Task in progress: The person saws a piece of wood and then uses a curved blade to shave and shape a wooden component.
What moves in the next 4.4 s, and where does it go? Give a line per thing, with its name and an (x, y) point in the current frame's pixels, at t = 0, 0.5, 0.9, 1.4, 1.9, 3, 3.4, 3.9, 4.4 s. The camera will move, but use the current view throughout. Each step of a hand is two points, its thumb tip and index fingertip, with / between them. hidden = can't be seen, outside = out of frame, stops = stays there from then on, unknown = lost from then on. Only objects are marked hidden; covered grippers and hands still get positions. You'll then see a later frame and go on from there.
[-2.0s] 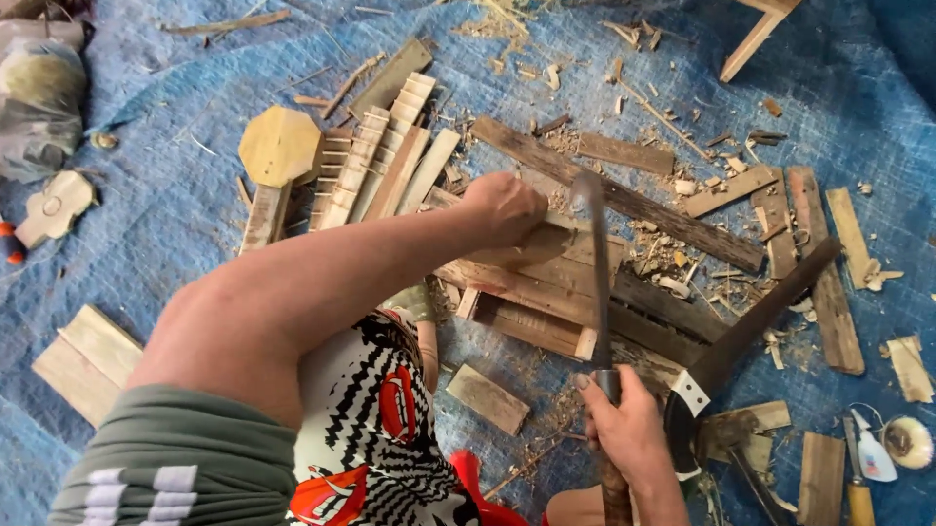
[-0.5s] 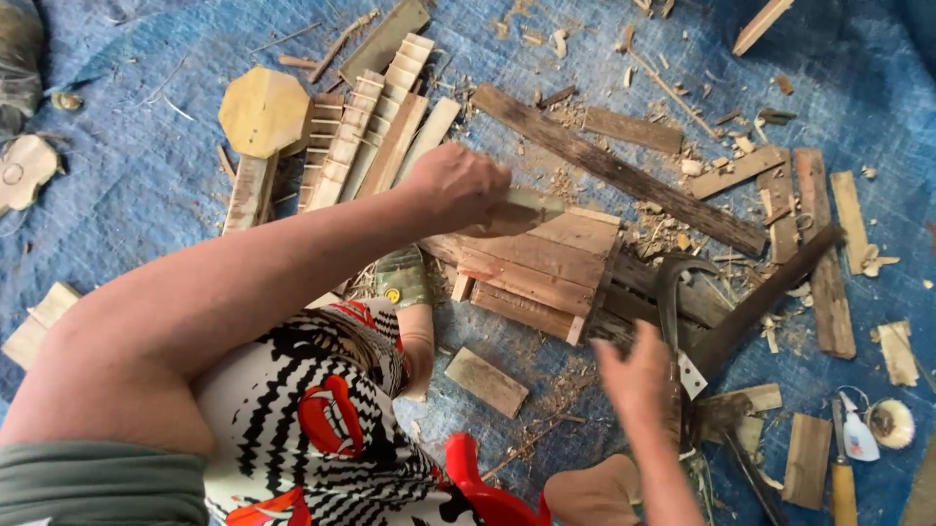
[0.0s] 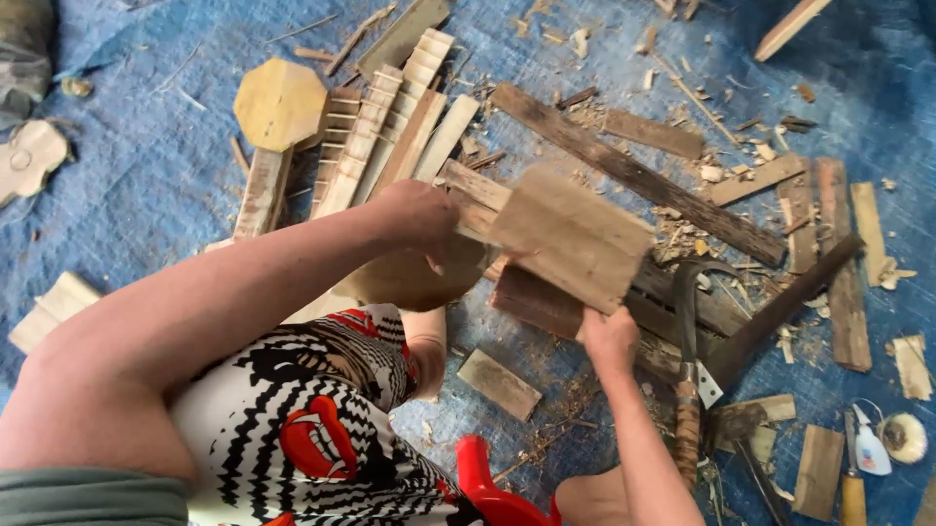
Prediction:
rounded flat wooden piece: (417, 275) (431, 283) (437, 273) (426, 280) (425, 285) (413, 277) (421, 281) (422, 259) (427, 266)
small open wooden box with legs: (570, 238) (771, 270) (909, 495) outside outside (851, 510) (845, 499) stops
weathered reddish-brown plank: (842, 266) (842, 266) (842, 266) (842, 266) (842, 266) (835, 257) (893, 295) (916, 326) (596, 256)
left hand: (436, 274)/(434, 236) (438, 289)/(437, 252) (441, 276)/(443, 244) (437, 278)/(436, 248) (438, 282)/(435, 251) (414, 275)/(398, 257) (425, 275)/(411, 259) (418, 256)/(407, 232) (432, 272)/(424, 237)
right hand: (590, 312)/(604, 316) (736, 353)/(748, 369) (805, 501)/(800, 512) (739, 521)/outside (834, 471)/(899, 508) (808, 341)/(855, 341) (831, 342)/(859, 362) (899, 393)/(867, 385) (644, 339)/(669, 303)

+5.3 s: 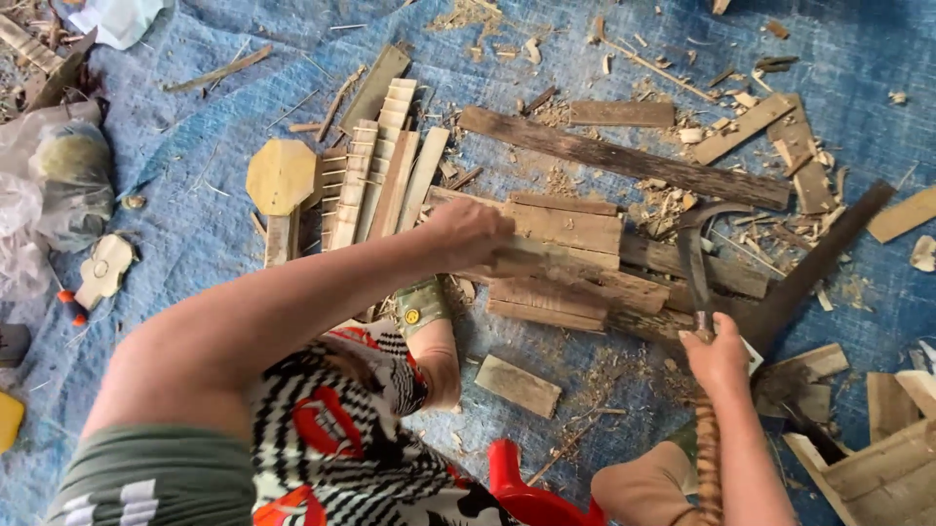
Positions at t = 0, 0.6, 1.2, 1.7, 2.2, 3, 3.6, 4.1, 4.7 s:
curved billhook with wooden handle: (703, 321) (718, 324) (609, 327) (606, 337) (601, 334) (609, 346) (609, 334) (659, 316) (608, 328)
rounded flat wooden piece: (515, 257) (542, 245) (545, 248) stops
left hand: (498, 264)/(493, 239) (514, 251)/(505, 228) (512, 241)/(507, 233) (526, 244)/(514, 239) (529, 250)/(514, 242) (537, 258)/(516, 247) (525, 252)/(517, 247) stops
right hand: (681, 333)/(714, 314) (708, 338)/(734, 317) (587, 359)/(589, 354) (577, 365)/(586, 366) (576, 364)/(587, 362) (576, 373)/(580, 372) (578, 367)/(584, 365) (589, 378)/(602, 358) (578, 366)/(586, 359)

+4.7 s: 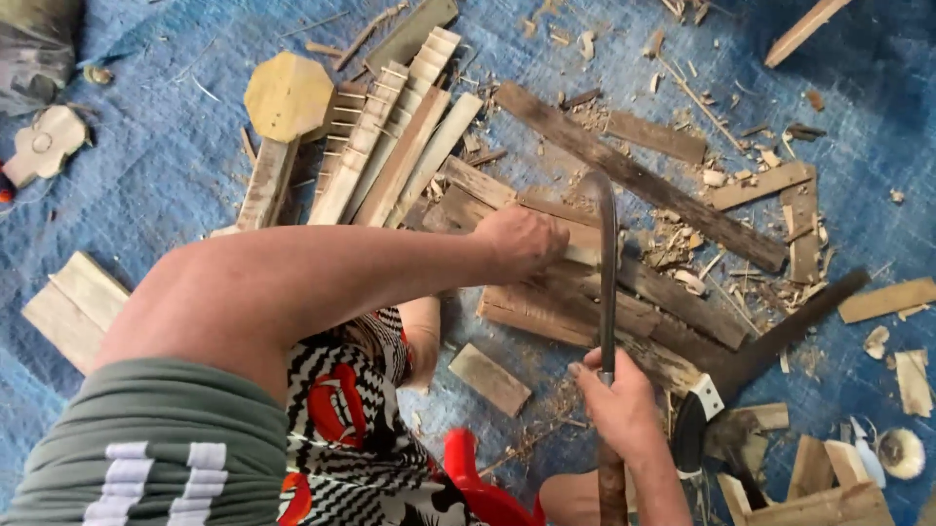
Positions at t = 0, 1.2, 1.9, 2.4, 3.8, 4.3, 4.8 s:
curved billhook with wooden handle: (607, 343) (610, 349) (612, 354) (625, 346) (655, 344) (616, 360) (612, 363)
rounded flat wooden piece: (578, 259) (580, 271) (579, 268) (586, 271) (584, 271) (586, 271) (587, 280)
left hand: (553, 259)/(542, 243) (547, 257)/(546, 250) (546, 260)/(544, 259) (557, 275)/(546, 264) (560, 260)/(547, 263) (557, 276)/(551, 262) (569, 297)/(550, 272)
right hand: (582, 380)/(589, 374) (580, 381)/(593, 377) (583, 386)/(587, 377) (601, 394)/(615, 379) (603, 419)/(618, 398) (588, 393)/(588, 387) (588, 396)/(600, 392)

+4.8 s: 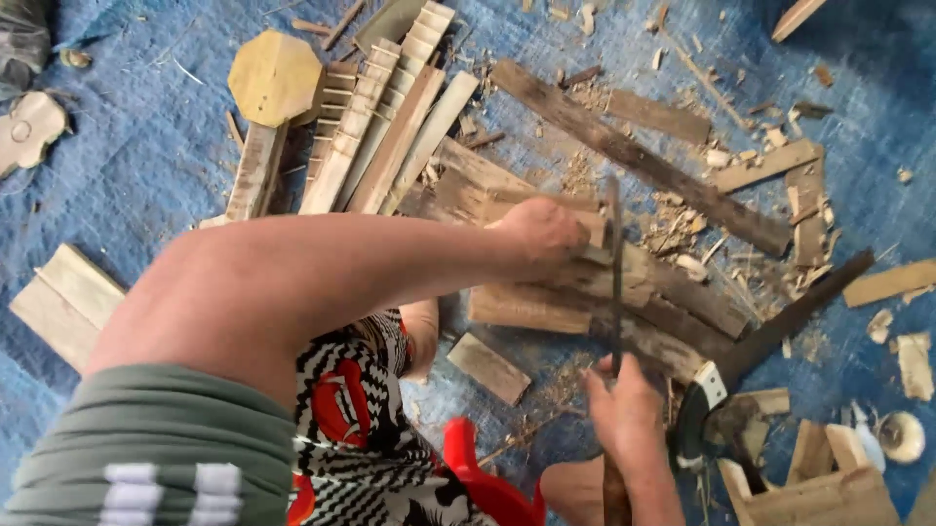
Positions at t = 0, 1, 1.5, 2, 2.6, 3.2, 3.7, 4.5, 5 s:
curved billhook with wooden handle: (616, 343) (618, 351) (616, 338) (636, 337) (614, 339) (611, 319) (716, 323) (725, 325) (611, 342)
rounded flat wooden piece: (589, 260) (586, 258) (591, 254) (586, 256) (583, 248) (584, 236) (584, 239) (585, 250) (584, 250)
left hand: (571, 278)/(552, 253) (562, 251)/(553, 237) (568, 246)/(552, 238) (565, 249)/(555, 235) (559, 253)/(557, 231) (576, 252)/(555, 232) (561, 244)/(554, 229) (560, 230)/(552, 218) (560, 239)/(557, 222)
right hand: (591, 377)/(603, 373) (587, 377)/(589, 372) (594, 378)/(610, 369) (599, 388)/(611, 376) (589, 370)/(587, 362) (586, 365)/(598, 361) (583, 372)/(590, 367) (626, 409)/(639, 383) (584, 365)/(588, 359)

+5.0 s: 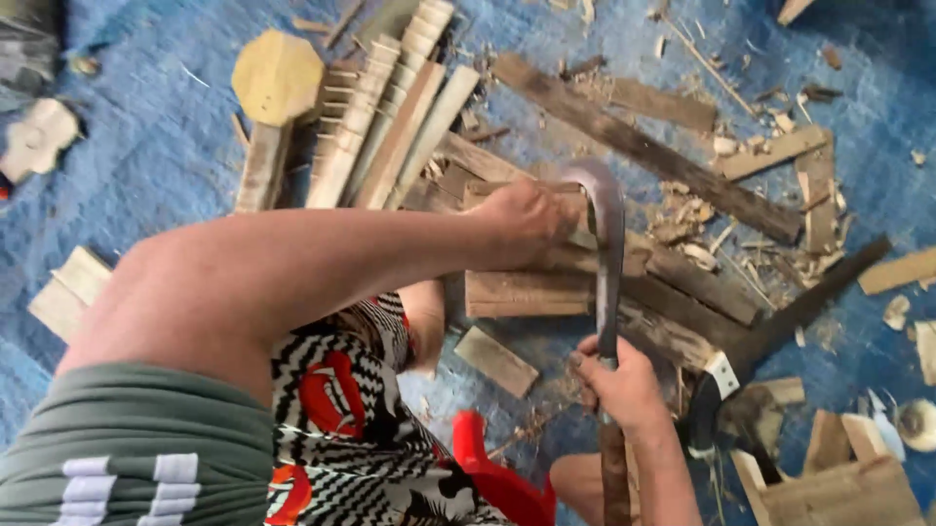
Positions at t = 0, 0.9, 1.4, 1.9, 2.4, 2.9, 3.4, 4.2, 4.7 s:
curved billhook with wooden handle: (607, 333) (659, 332) (681, 346) stops
rounded flat wooden piece: (579, 241) (569, 225) (581, 216) (561, 185) (567, 203) (560, 207) (555, 204) (559, 208) (602, 211)
slatted wooden block: (529, 276) (529, 276) (529, 276) (555, 237) (560, 237) (558, 235) (561, 241) (561, 245) (575, 262)
left hand: (555, 230)/(552, 212) (550, 216)/(553, 197) (556, 214)/(555, 199) (532, 191)/(529, 172) (532, 216)/(535, 188) (523, 217)/(524, 190) (527, 208)/(521, 187) (530, 216)/(528, 188) (573, 214)/(568, 195)
right hand: (580, 357)/(583, 351) (624, 360)/(633, 355) (493, 318)/(495, 311) (512, 277)/(527, 241) (590, 262)/(625, 260) (585, 239)/(619, 254) (595, 262)/(604, 290) (613, 276)/(608, 292) (628, 298)/(618, 315)

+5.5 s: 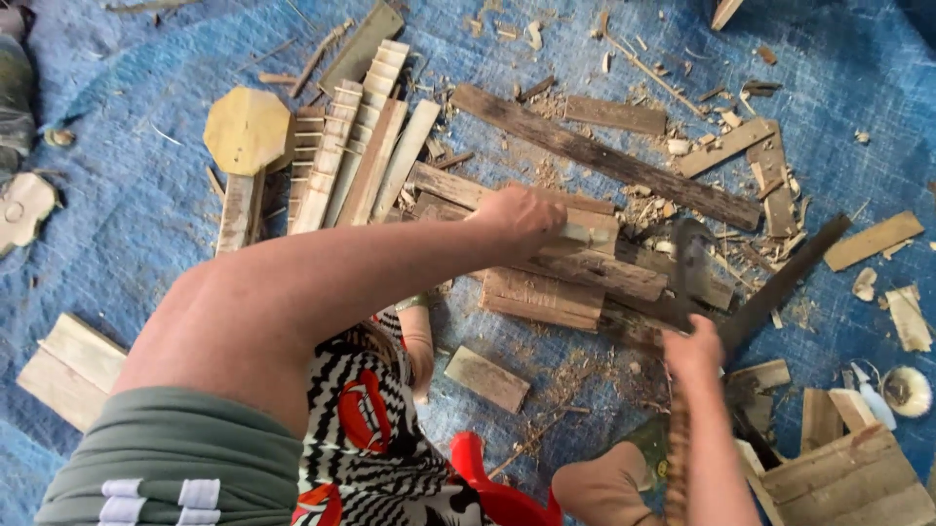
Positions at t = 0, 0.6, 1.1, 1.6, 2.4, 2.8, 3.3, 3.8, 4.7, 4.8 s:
curved billhook with wooden handle: (682, 329) (620, 315) (592, 312) (590, 302) (592, 303) (591, 302) (592, 303) (640, 293) (597, 308) (601, 310)
left hand: (535, 228)/(532, 221) (539, 227)/(527, 223) (534, 225)/(533, 224) (546, 262)/(537, 227) (545, 229)/(539, 223) (540, 230)/(533, 226) (542, 228)/(541, 228) (537, 251)/(536, 226) (544, 230)/(537, 235) (543, 230)/(534, 236)
right hand: (668, 329)/(693, 316) (606, 340)/(609, 321) (589, 318)/(586, 337) (585, 321)/(592, 331) (588, 318)/(596, 322) (588, 321)/(588, 327) (590, 317)/(593, 324) (622, 324)/(626, 326) (590, 308)/(585, 324) (591, 310)/(585, 321)

